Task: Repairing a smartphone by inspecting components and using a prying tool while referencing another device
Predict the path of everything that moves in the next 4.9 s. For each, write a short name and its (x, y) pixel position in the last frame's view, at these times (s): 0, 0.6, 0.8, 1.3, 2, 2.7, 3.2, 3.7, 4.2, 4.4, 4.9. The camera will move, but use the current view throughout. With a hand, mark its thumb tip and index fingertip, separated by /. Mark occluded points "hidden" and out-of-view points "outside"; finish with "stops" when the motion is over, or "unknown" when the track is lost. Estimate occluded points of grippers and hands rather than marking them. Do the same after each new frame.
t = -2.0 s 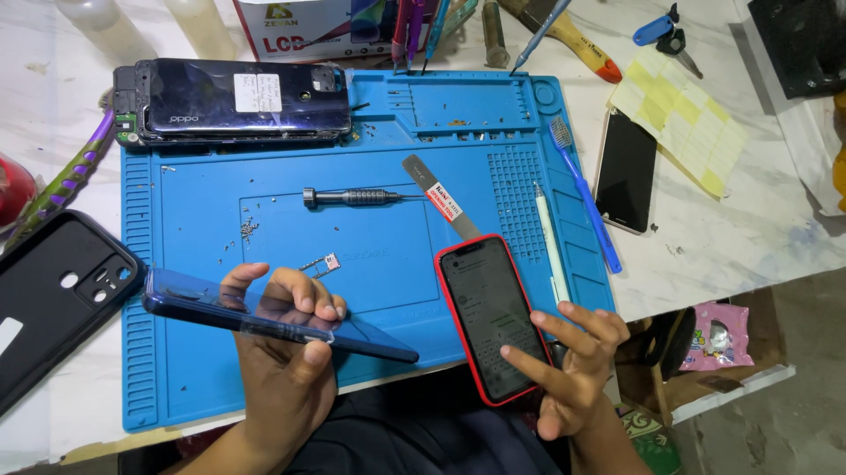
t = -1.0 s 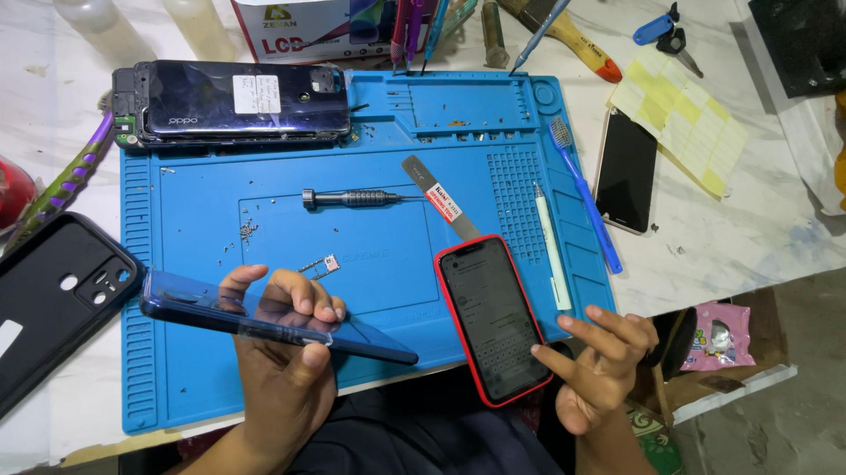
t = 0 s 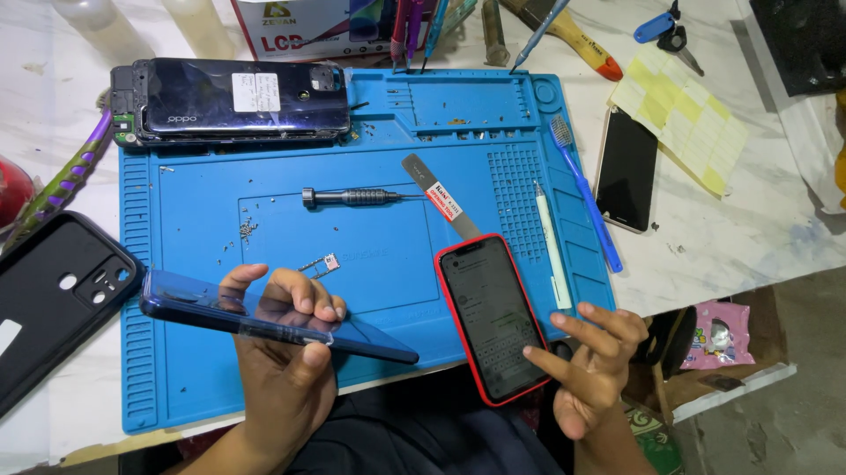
right hand: (580, 439)/(526, 353) (556, 447)/(502, 363) (576, 420)/(532, 348) (580, 416)/(534, 332) (573, 397)/(517, 305) (537, 394)/(484, 288) (526, 388)/(482, 295) (498, 378)/(459, 273) (476, 424)/(551, 352) (468, 401)/(543, 335) (478, 384)/(540, 347)

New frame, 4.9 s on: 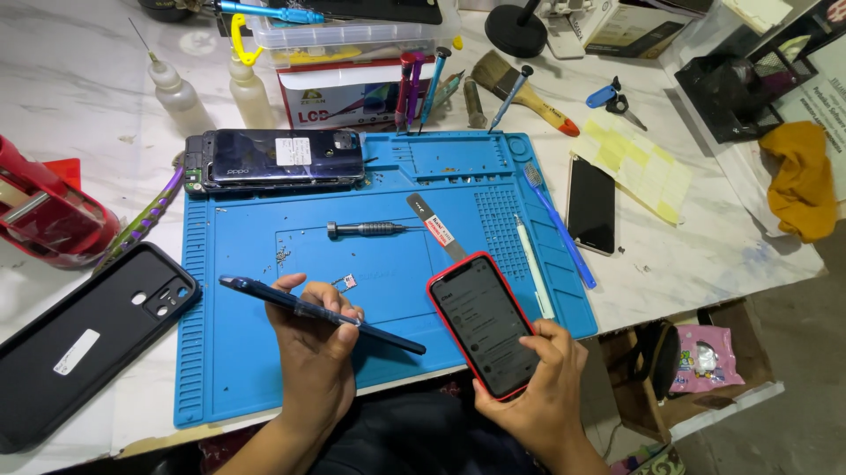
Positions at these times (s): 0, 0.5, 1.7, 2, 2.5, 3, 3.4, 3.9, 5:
dark blue smartphone: (320, 314) (320, 313) (321, 315) (321, 315) (320, 312) (327, 307) (334, 305) (331, 315) (398, 407)
smartphone in red case: (485, 325) (494, 323) (646, 253) (641, 254) stops
flat metal pry tool with red and white label: (438, 228) (438, 228) (438, 228) (438, 228) (438, 228) (438, 228) (438, 228) (429, 229) (593, 390)
left hand: (355, 322)/(300, 279) (355, 323)/(300, 279) (357, 325)/(302, 283) (355, 325)/(300, 283) (356, 325)/(300, 283) (355, 317)/(301, 277) (342, 320)/(310, 269) (361, 331)/(307, 270) (373, 386)/(380, 392)
right hand: (476, 384)/(526, 339) (485, 376)/(537, 344) (658, 295)/(706, 257) (676, 256)/(705, 243) (585, 274)/(593, 247) (520, 296)/(512, 274) (451, 281)/(457, 243) (423, 264)/(429, 223) (526, 402)/(535, 371)

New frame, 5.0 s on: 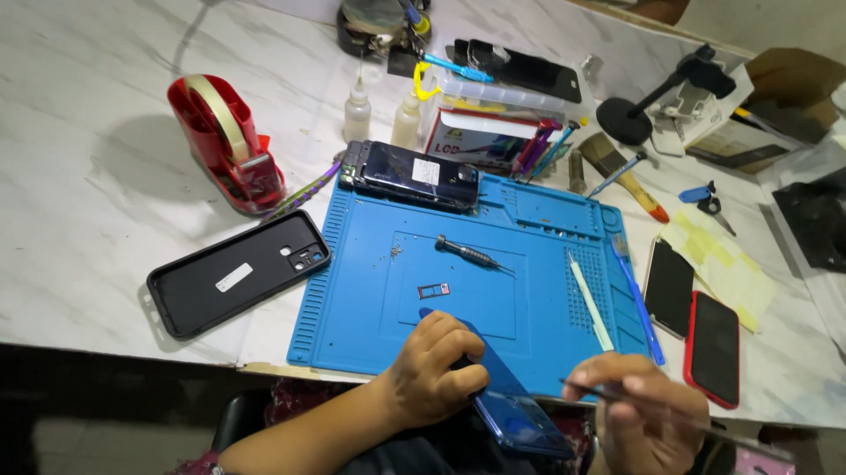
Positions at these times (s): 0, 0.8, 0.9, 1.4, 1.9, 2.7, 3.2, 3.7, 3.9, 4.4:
dark blue smartphone: (496, 389) (483, 355) (473, 340) (469, 345) (472, 344) (464, 339) (463, 343) (464, 340) (463, 340) (461, 357)
flat metal pry tool with red and white label: (681, 420) (642, 415) (636, 386) (595, 392) hidden hidden hidden hidden hidden (495, 423)
left hand: (479, 365)/(481, 373) (512, 385)/(463, 325) (508, 374)/(455, 315) (504, 372)/(460, 321) (492, 366)/(465, 319) (492, 361)/(451, 308) (493, 380)/(447, 310) (496, 379)/(449, 305) (497, 379)/(450, 305) (478, 390)/(451, 322)
right hand: (620, 410)/(635, 385) (603, 393)/(605, 387) (595, 373)/(603, 361) (559, 392)/(579, 379) (511, 414)/(537, 399) (497, 449)/(483, 419) (467, 463)/(465, 437) (469, 439)/(466, 427) (470, 446)/(467, 430) (513, 442)/(502, 388)

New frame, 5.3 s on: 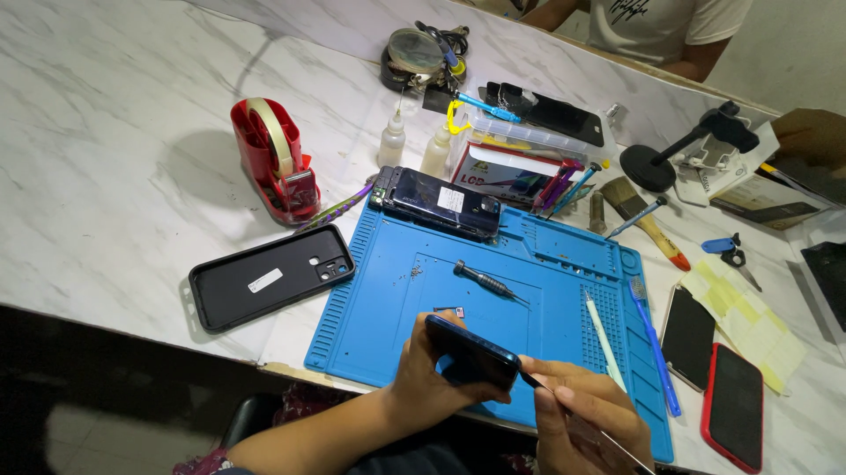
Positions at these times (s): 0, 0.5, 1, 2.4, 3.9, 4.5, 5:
dark blue smartphone: (471, 354) (448, 360) (429, 343) (430, 336) (432, 338) (432, 329) (440, 333)
flat metal pry tool with red and white label: (595, 427) (566, 415) (525, 405) (518, 393) (520, 412) (475, 418) (554, 401)
left hand: (502, 401)/(454, 328) (467, 392)/(433, 342) (447, 358)/(405, 324) (453, 352)/(410, 323) (446, 349)/(404, 324) (440, 340)/(403, 311) (446, 341)/(410, 313)
right hand: (539, 390)/(557, 393) (500, 387)/(512, 386) (471, 367)/(478, 360) (473, 351)/(477, 356) (479, 360)/(481, 364) (459, 369)/(462, 370) (487, 367)/(496, 365)

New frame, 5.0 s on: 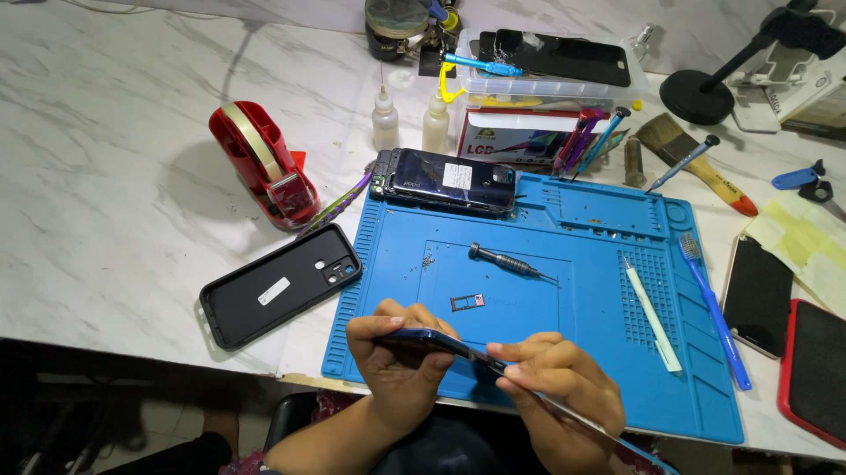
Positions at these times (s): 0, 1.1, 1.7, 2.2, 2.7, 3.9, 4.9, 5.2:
dark blue smartphone: (436, 347) (481, 372) (475, 368) (470, 363) (454, 347) (453, 340) (450, 329) (451, 332)
flat metal pry tool with red and white label: (576, 416) (623, 414) (612, 408) (596, 429) (534, 446) (583, 433) (601, 366) (588, 363)
left hand: (445, 355)/(399, 329) (452, 311)/(419, 287) (447, 330)/(407, 303) (448, 331)/(404, 308) (445, 333)/(400, 313) (444, 327)/(393, 310) (416, 305)/(392, 284) (420, 310)/(395, 296)
right hand: (497, 378)/(506, 377) (546, 387)/(556, 387) (533, 388)/(538, 382) (528, 385)/(535, 394) (512, 382)/(509, 381) (532, 377)/(533, 386) (531, 341)/(529, 334) (519, 346)/(520, 339)

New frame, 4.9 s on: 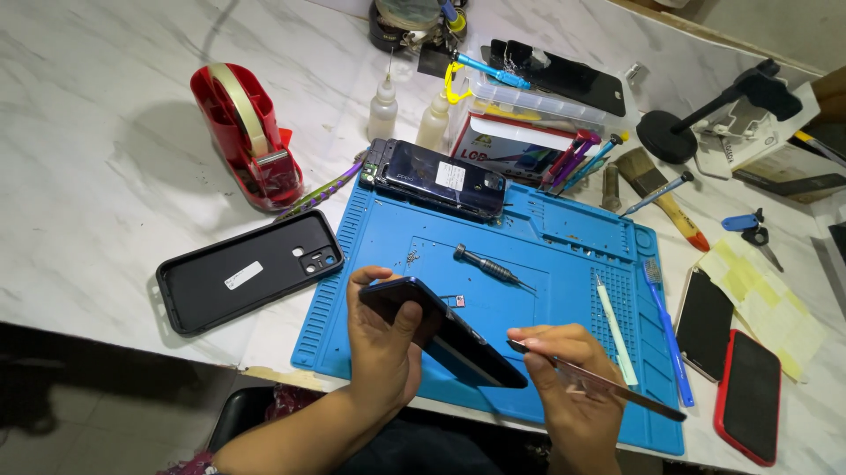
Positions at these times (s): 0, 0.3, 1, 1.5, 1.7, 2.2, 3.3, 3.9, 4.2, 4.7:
flat metal pry tool with red and white label: (595, 380) (583, 376) (565, 409) (533, 426) (513, 428) (547, 419) (564, 438) (578, 423) (566, 398) (557, 405)
left hand: (412, 305)/(385, 281) (416, 311)/(387, 293) (422, 321)/(390, 306) (411, 321)/(389, 309) (408, 315)/(390, 306) (405, 322)/(388, 311) (412, 329)/(380, 294) (450, 323)/(392, 283) (452, 329)/(391, 286) (451, 332)/(391, 287)
right hand: (526, 351)/(527, 344) (514, 355)/(518, 348) (505, 356)/(505, 362) (504, 363)/(497, 372) (505, 358)/(493, 374) (508, 357)/(507, 366) (514, 379)/(513, 387) (509, 376)/(518, 380) (500, 367)/(504, 364) (484, 372)/(490, 368)

